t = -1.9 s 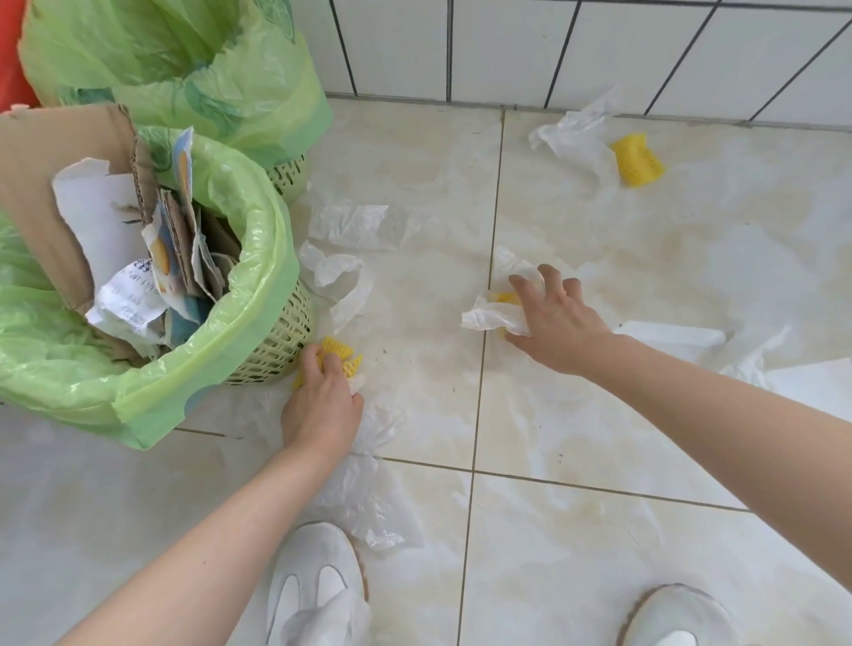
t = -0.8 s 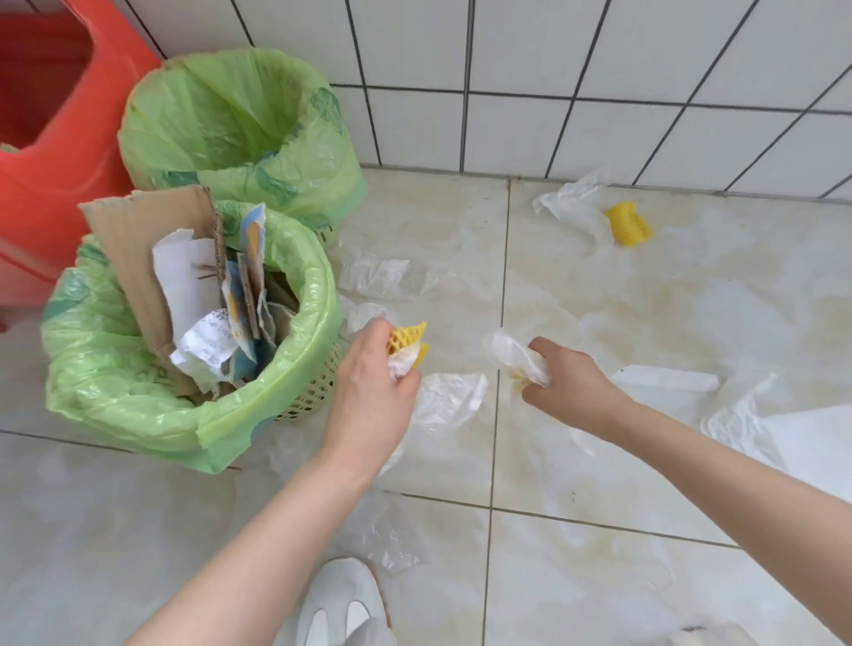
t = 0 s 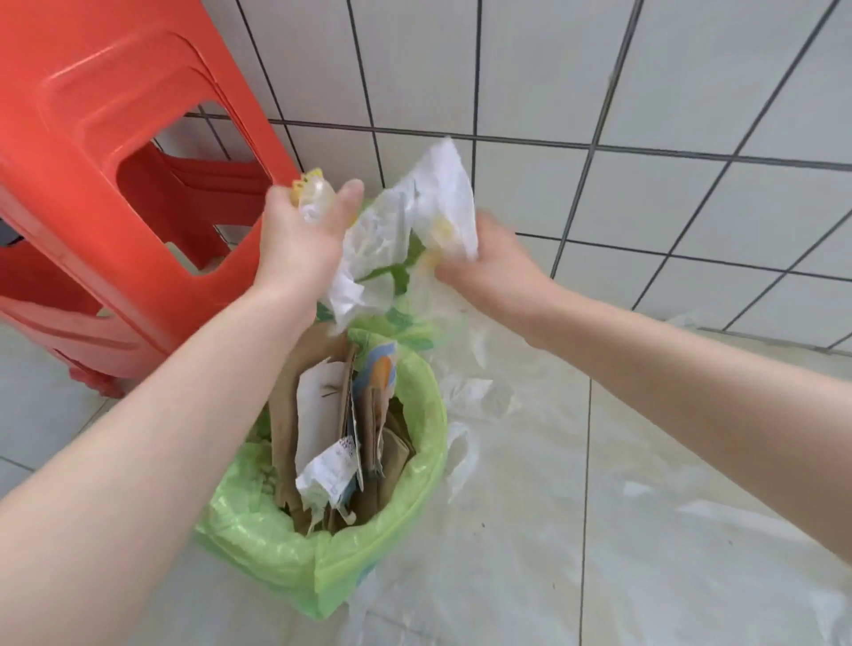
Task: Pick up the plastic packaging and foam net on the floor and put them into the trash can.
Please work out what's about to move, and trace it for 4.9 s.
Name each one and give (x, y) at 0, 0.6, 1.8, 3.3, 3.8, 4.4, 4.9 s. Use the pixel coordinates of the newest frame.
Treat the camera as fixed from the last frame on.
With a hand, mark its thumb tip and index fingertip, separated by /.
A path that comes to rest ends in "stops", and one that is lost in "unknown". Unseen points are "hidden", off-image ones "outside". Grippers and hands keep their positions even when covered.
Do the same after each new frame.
yellow foam net bunched with plastic wrap: (326, 220) (338, 276) (338, 276) hidden hidden hidden hidden
white plastic wrap bunched with yellow foam net: (442, 206) (369, 276) (369, 276) hidden hidden hidden hidden
clear plastic bag: outside outside outside (455, 633) outside outside outside
thin clear plastic film: (361, 582) (361, 582) (361, 582) (367, 600) (432, 609) (470, 609) (545, 621)
left hand: (355, 180)/(319, 195) (311, 186)/(328, 232) (515, 381)/(523, 371) (344, 645)/(351, 604) (411, 612)/(411, 604) (433, 604)/(456, 582) (507, 557)/(508, 580)
right hand: (435, 260)/(441, 245) (352, 255)/(387, 212) (552, 427)/(537, 409) outside outside/(487, 565) outside outside

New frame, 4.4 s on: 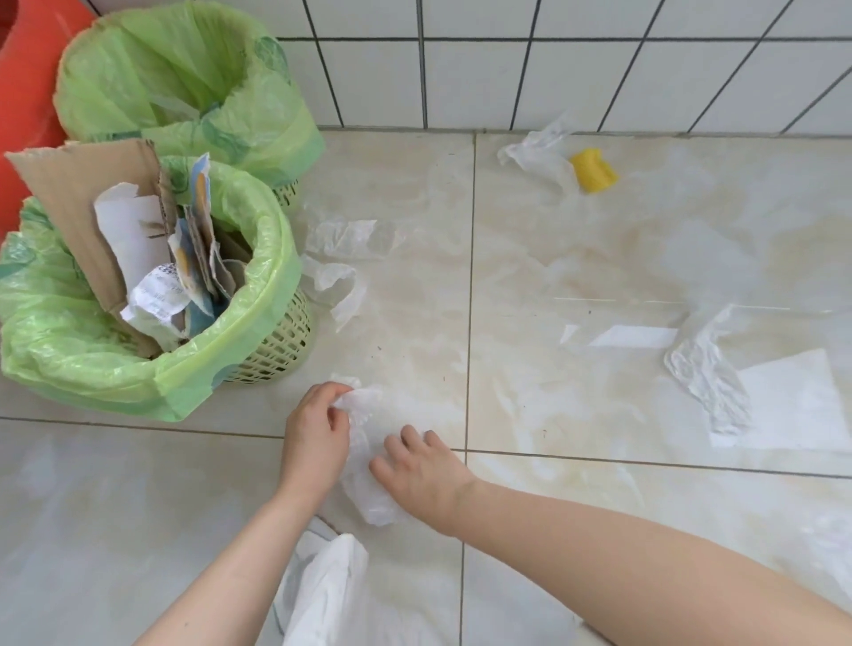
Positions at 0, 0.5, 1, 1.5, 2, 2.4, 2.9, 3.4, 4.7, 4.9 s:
clear plastic bag: (370, 486) (590, 403) (652, 346) (622, 346) (657, 421) (796, 505) (734, 484) (734, 434) hidden hidden
thin clear plastic film: (357, 402) (420, 395) (383, 356) (444, 355) (518, 354) (557, 371) (584, 365) (573, 342) hidden hidden
curled white plastic strip: (337, 286) (337, 286) (326, 268) (364, 276) (496, 305) (552, 326) (592, 323) (583, 300) hidden hidden
crumpled white plastic wrapper: (708, 370) (708, 370) (695, 336) (712, 379) (675, 428) hidden hidden hidden hidden hidden
large crumpled white plastic bag: (828, 553) (828, 553) (828, 553) (828, 553) (828, 553) (828, 553) outside outside (734, 241) (728, 227)
twisted translucent plastic wrapper: (539, 152) (539, 152) (539, 152) (539, 152) (539, 152) (539, 152) (539, 152) (539, 152) (518, 142) (511, 157)
left hand: (331, 412)/(350, 391) (391, 360)/(393, 377) (384, 307)/(362, 305) (375, 327)/(373, 316) (490, 369)/(515, 337) (529, 377)/(545, 375) (551, 368)/(567, 369) (541, 344)/(554, 342) (515, 192)/(528, 139) (513, 196)/(508, 177)
right hand: (434, 511)/(409, 485) (626, 411)/(613, 400) (674, 373)/(683, 361) (659, 380)/(646, 356) (675, 444)/(678, 434) (799, 549)/(828, 522) (773, 541)/(768, 490) (741, 467)/(749, 444) (663, 357)/(647, 322) (664, 340)/(640, 307)

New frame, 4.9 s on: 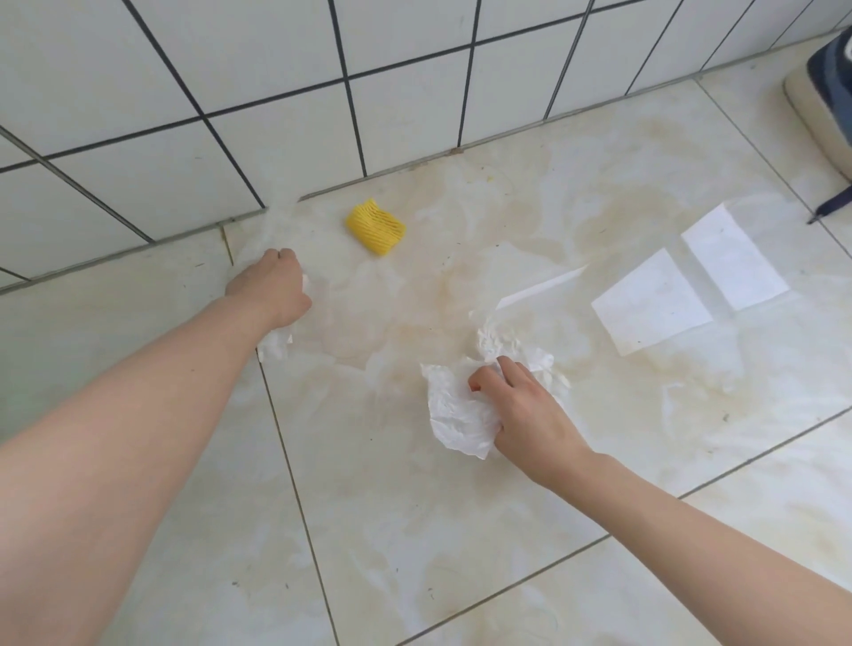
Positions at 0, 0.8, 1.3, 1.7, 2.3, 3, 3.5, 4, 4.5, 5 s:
large crumpled white plastic bag: (482, 393) (342, 274) (345, 294) (334, 290) (318, 283) (316, 289) (115, 366) outside outside outside
twisted translucent plastic wrapper: (273, 246) (192, 441) (171, 487) (178, 469) (260, 432) (280, 430) (76, 444) outside outside outside
flat clear plastic packet: (80, 439) (80, 439) (105, 433) (155, 421) hidden hidden hidden hidden hidden hidden
yellow foam net sleeve: (375, 228) (370, 225) (367, 223) (355, 231) (350, 230) (333, 252) (119, 264) outside outside outside
left hand: (297, 291)/(284, 267) (177, 445)/(154, 448) (155, 442)/(69, 412) (159, 438)/(139, 438) (224, 469)/(233, 430) (267, 425)/(257, 416) (37, 408)/outside unknown
right hand: (514, 415)/(476, 386) (354, 241)/(364, 209) (362, 276)/(375, 245) (374, 280)/(372, 252) (380, 273)/(342, 241) (377, 267)/(348, 244) (216, 312)/(122, 237) outside outside outside

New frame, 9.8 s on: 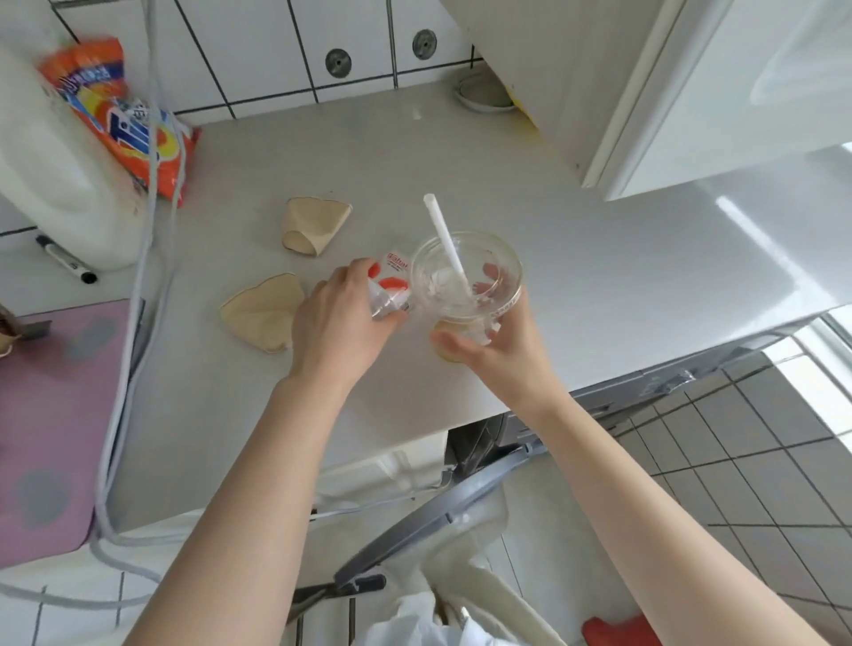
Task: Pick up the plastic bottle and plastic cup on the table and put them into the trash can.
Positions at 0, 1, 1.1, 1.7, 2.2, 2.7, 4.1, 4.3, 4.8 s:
clear plastic bottle with red and white label: (382, 288) (639, 541) (713, 624) outside outside outside outside stops
clear plastic cup with lid and straw: (463, 293) outside outside hidden hidden outside outside stops
left hand: (412, 308)/(374, 265) (661, 594)/(641, 496) outside/(727, 578) outside outside outside outside outside outside
right hand: (433, 335)/(478, 266) outside outside unknown

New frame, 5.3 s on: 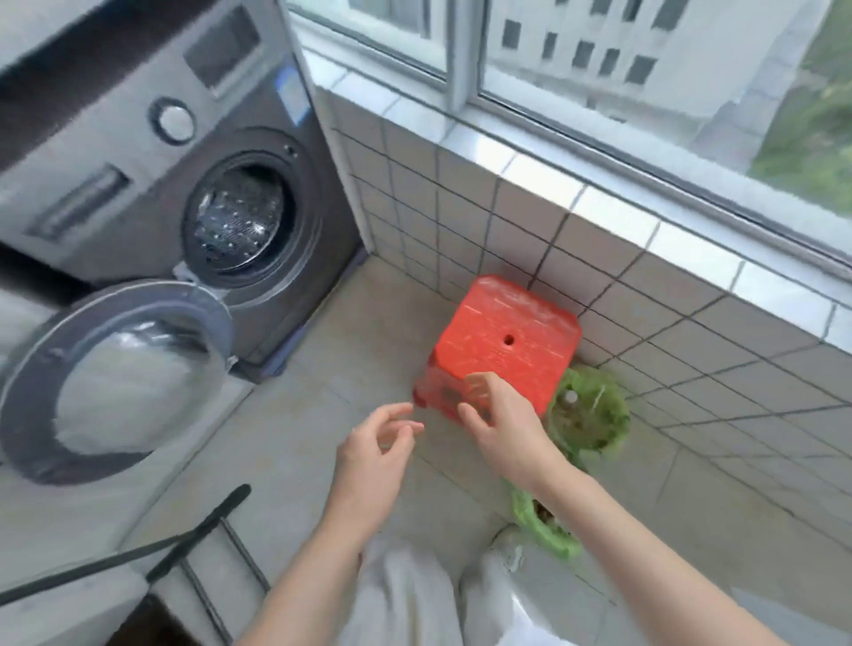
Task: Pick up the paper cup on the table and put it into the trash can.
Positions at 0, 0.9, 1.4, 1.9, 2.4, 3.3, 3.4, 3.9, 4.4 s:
crushed brown paper cup: hidden outside outside outside outside outside outside (108, 344) (452, 453)
crushed brown paper cup: hidden outside outside outside outside outside outside (274, 441) (521, 611)
left hand: (408, 429)/(418, 410) outside outside outside outside outside outside (40, 312)/(102, 324) (455, 425)/(443, 426)
right hand: (462, 402)/(466, 378) outside outside outside outside outside outside (232, 462)/(271, 441) (495, 625)/(536, 632)

